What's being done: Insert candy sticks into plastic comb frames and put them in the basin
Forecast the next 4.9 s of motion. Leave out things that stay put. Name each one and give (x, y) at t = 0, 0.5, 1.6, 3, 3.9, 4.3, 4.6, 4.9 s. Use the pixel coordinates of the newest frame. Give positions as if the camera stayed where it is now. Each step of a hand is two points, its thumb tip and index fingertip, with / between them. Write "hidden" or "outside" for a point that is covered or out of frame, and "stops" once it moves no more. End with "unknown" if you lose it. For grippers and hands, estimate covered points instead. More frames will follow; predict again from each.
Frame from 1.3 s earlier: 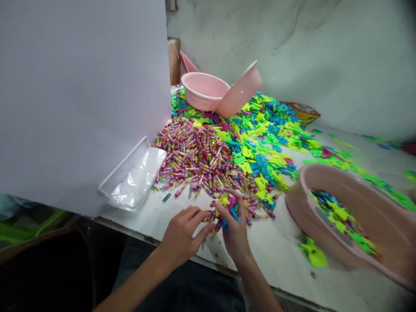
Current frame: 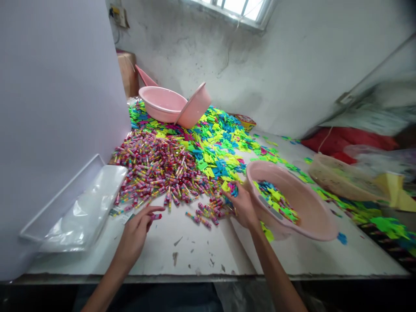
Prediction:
bunch of colorful candy-filled comb frames: (229, 198) (195, 219) (174, 248) (159, 261) (157, 247) (154, 247) (176, 210) (183, 209)
yellow plastic comb frame: (226, 186) (178, 216) (158, 239) (148, 251) (145, 239) (141, 240) (131, 210) (171, 216)
bunch of pink candy sticks: (155, 217) (159, 212) (150, 229) hidden (137, 234) (137, 243) hidden hidden
left hand: (151, 212)/(160, 209) (156, 210)/(164, 212) (165, 255)/(148, 240) (152, 267)/(139, 253) (151, 251)/(135, 242) (144, 254)/(138, 248) (131, 223)/(131, 234) (162, 223)/(162, 233)
right hand: (224, 190)/(227, 185) (176, 232)/(181, 214) (186, 246)/(161, 243) (172, 262)/(149, 252) (166, 247)/(146, 235) (164, 248)/(143, 239) (163, 212)/(165, 200) (169, 209)/(171, 198)

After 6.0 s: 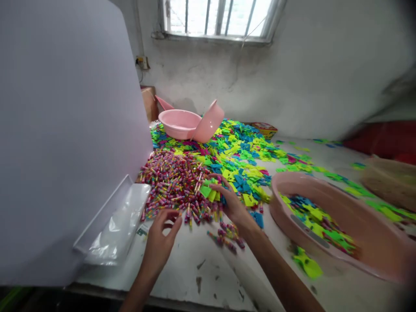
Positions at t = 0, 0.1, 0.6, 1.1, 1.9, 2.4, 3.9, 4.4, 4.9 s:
bunch of colorful candy-filled comb frames: (218, 196) (210, 206) (195, 238) (196, 244) (195, 251) (196, 250) (206, 257) (268, 234) (306, 219)
yellow plastic comb frame: (213, 195) (206, 206) (193, 235) hidden hidden hidden hidden hidden hidden
green plastic comb frame: (206, 189) (198, 200) (182, 229) (178, 245) (173, 257) (175, 253) (183, 255) hidden hidden
bunch of pink candy sticks: (172, 219) (163, 222) (167, 235) (158, 247) (157, 252) (156, 251) (168, 267) hidden hidden
left hand: (175, 219)/(174, 219) (178, 218)/(173, 217) (165, 237)/(170, 236) (187, 265)/(169, 248) (182, 278)/(162, 259) (181, 273)/(161, 259) (185, 275)/(172, 273) (165, 230)/(167, 242) (175, 204)/(175, 203)
right hand: (208, 182)/(207, 175) (203, 194)/(202, 186) (188, 221)/(190, 212) (184, 245)/(188, 229) (179, 258)/(183, 242) (181, 256)/(186, 241) (191, 255)/(197, 241) unknown

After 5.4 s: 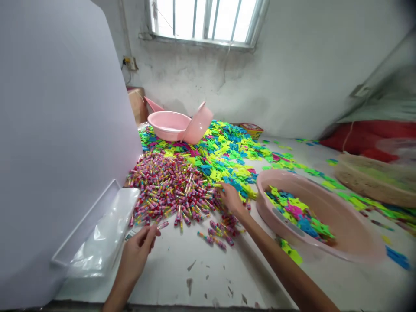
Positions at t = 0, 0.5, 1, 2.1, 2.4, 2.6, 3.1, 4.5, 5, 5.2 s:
yellow plastic comb frame: hidden (178, 219) (174, 231) (168, 247) (167, 248) (165, 248) (164, 252) hidden hidden (207, 193)
yellow plastic comb frame: hidden hidden hidden hidden hidden hidden hidden (222, 185) (210, 178) (194, 201)
bunch of pink candy sticks: (161, 226) (167, 232) (148, 234) (152, 238) (153, 239) (152, 239) (151, 242) hidden hidden hidden
bunch of pink candy sticks: hidden hidden hidden hidden hidden hidden hidden (147, 222) (156, 222) (170, 217)
left hand: (157, 227)/(158, 232) (166, 236)/(167, 232) (153, 233)/(155, 245) (173, 260)/(154, 244) (171, 262)/(154, 248) (170, 265)/(155, 246) (168, 267)/(155, 251) (158, 214)/(159, 214) (161, 221)/(159, 212) (175, 217)/(176, 214)
right hand: (217, 189)/(213, 186) (176, 222)/(175, 217) (170, 235)/(172, 228) (162, 243)/(166, 248) (162, 242)/(169, 252) (160, 244)/(170, 253) (159, 246)/(169, 256) (214, 184)/(217, 183) (209, 178)/(209, 178) (196, 193)/(195, 191)

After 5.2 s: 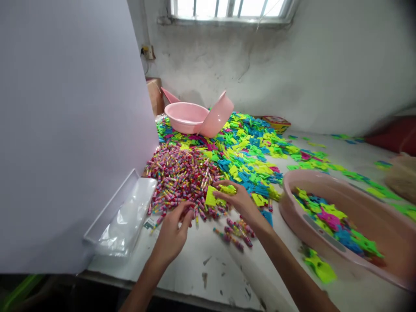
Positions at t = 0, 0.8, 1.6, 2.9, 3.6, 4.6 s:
yellow plastic comb frame: (228, 190) (221, 216) (224, 222) (219, 232) (236, 216) hidden
yellow plastic comb frame: (213, 197) (200, 210) (200, 219) (195, 224) (228, 227) hidden
bunch of pink candy sticks: (188, 211) (185, 223) (182, 212) (183, 224) hidden hidden
left hand: (193, 212)/(193, 208) (198, 219)/(196, 222) (204, 232)/(187, 211) (197, 237)/(187, 227) (209, 233)/(206, 234) (184, 218)/(182, 216)
right hand: (215, 189)/(214, 186) (203, 210)/(205, 208) (201, 218)/(205, 216) (198, 224)/(202, 225) (226, 213)/(221, 207) (240, 178)/(241, 180)

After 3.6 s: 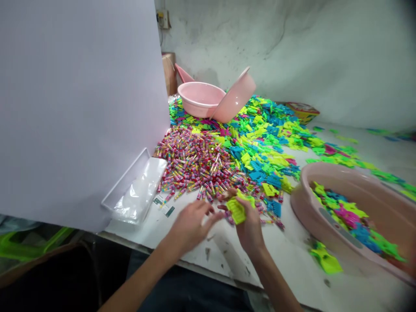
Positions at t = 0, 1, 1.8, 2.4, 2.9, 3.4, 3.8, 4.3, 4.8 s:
yellow plastic comb frame: (246, 201) hidden (222, 221) (222, 227) hidden hidden hidden hidden hidden
yellow plastic comb frame: (236, 210) hidden (218, 210) (221, 207) (220, 211) (212, 219) (213, 215) (218, 217) hidden
blue plastic comb frame: hidden (254, 170) (206, 192) (203, 206) (200, 211) (194, 214) (195, 213) (201, 209) (246, 196)
bunch of pink candy sticks: hidden (185, 196) (182, 199) (187, 202) (185, 207) (181, 212) (183, 215) (190, 213) hidden
left hand: (217, 214)/(212, 214) (192, 197)/(190, 195) (195, 194)/(195, 192) (210, 222)/(191, 207) (205, 222)/(187, 213) (196, 228)/(180, 218) (195, 223)/(183, 219) (204, 222)/(190, 218) (197, 183)/(196, 187)
right hand: (236, 196)/(230, 191) (253, 165)/(253, 168) (222, 189)/(209, 201) (204, 207)/(207, 211) (199, 212)/(200, 207) (194, 219)/(200, 223) (195, 215)/(198, 217) (202, 209)/(203, 215) (246, 183)/(238, 178)

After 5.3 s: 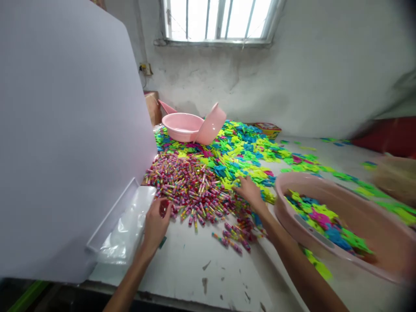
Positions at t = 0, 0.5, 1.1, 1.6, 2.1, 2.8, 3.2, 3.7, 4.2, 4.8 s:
blue plastic comb frame: (224, 215) (215, 217) (205, 191) (214, 191) (220, 192) (215, 196) (217, 196) (216, 194) (214, 196) (256, 179)
yellow plastic comb frame: (237, 184) (203, 225) (180, 178) (194, 190) (198, 180) (189, 197) (191, 198) (190, 199) (188, 200) (224, 176)
bunch of pink candy sticks: (163, 207) (188, 220) (159, 194) (173, 198) (182, 194) (172, 200) (176, 196) (176, 200) (173, 203) (209, 177)
left hand: (171, 203)/(170, 201) (199, 213)/(198, 215) (169, 183)/(165, 190) (194, 187)/(182, 180) (198, 182)/(190, 194) (199, 210)/(180, 192) (201, 206)/(180, 189) (198, 210)/(181, 190) (196, 210)/(179, 198) (225, 188)/(215, 177)
right hand: (235, 187)/(237, 181) (204, 219)/(203, 215) (191, 186)/(187, 183) (201, 194)/(200, 192) (206, 176)/(204, 175) (196, 191)/(196, 190) (199, 191)/(199, 193) (200, 193)/(200, 193) (197, 195)/(198, 194) (239, 171)/(236, 177)

